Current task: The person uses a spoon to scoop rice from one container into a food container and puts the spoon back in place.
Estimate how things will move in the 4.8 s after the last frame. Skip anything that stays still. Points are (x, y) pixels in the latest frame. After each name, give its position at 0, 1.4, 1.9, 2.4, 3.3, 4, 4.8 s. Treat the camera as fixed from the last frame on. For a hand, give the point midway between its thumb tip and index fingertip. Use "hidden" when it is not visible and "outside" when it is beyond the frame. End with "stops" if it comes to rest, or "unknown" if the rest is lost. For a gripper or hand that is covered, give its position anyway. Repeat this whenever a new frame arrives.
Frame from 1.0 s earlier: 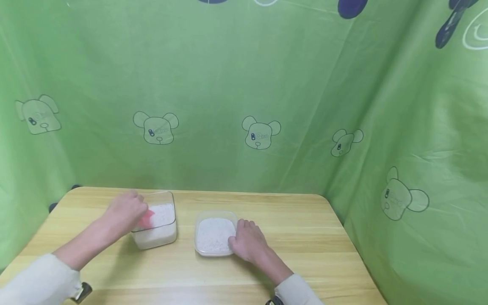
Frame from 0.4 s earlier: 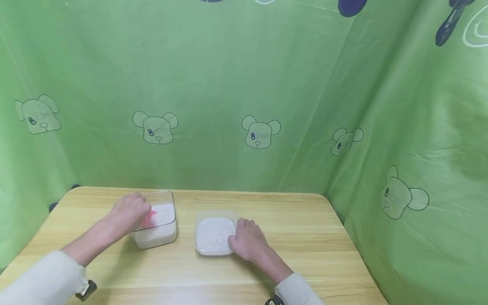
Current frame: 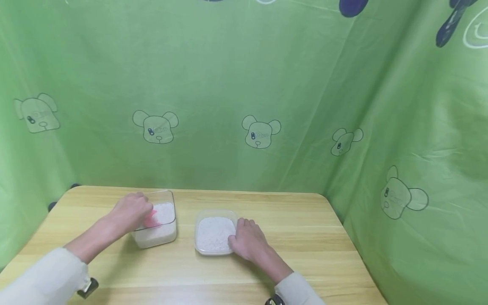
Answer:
pink plastic scoop: (151, 219) (153, 217) (155, 215) (158, 212) (157, 210) (155, 209) (170, 207)
left hand: (158, 212) (155, 210) (159, 212) (163, 212) (158, 212) (155, 211) (169, 210)

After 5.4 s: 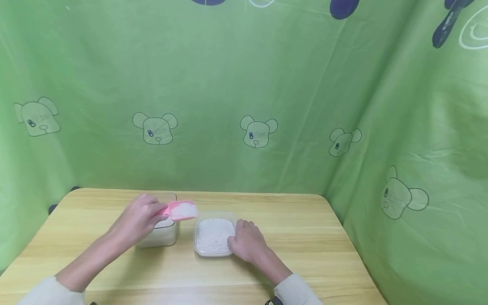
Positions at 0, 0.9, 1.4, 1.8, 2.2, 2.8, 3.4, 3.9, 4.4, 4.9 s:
pink plastic scoop: (180, 211) (190, 220) (196, 222) (201, 218) (205, 215) (201, 217) (196, 214) (175, 202) (159, 203) hidden
left hand: (181, 212) (191, 218) (196, 220) (202, 216) (206, 212) (197, 210) (194, 208) (174, 202) (159, 203) unknown

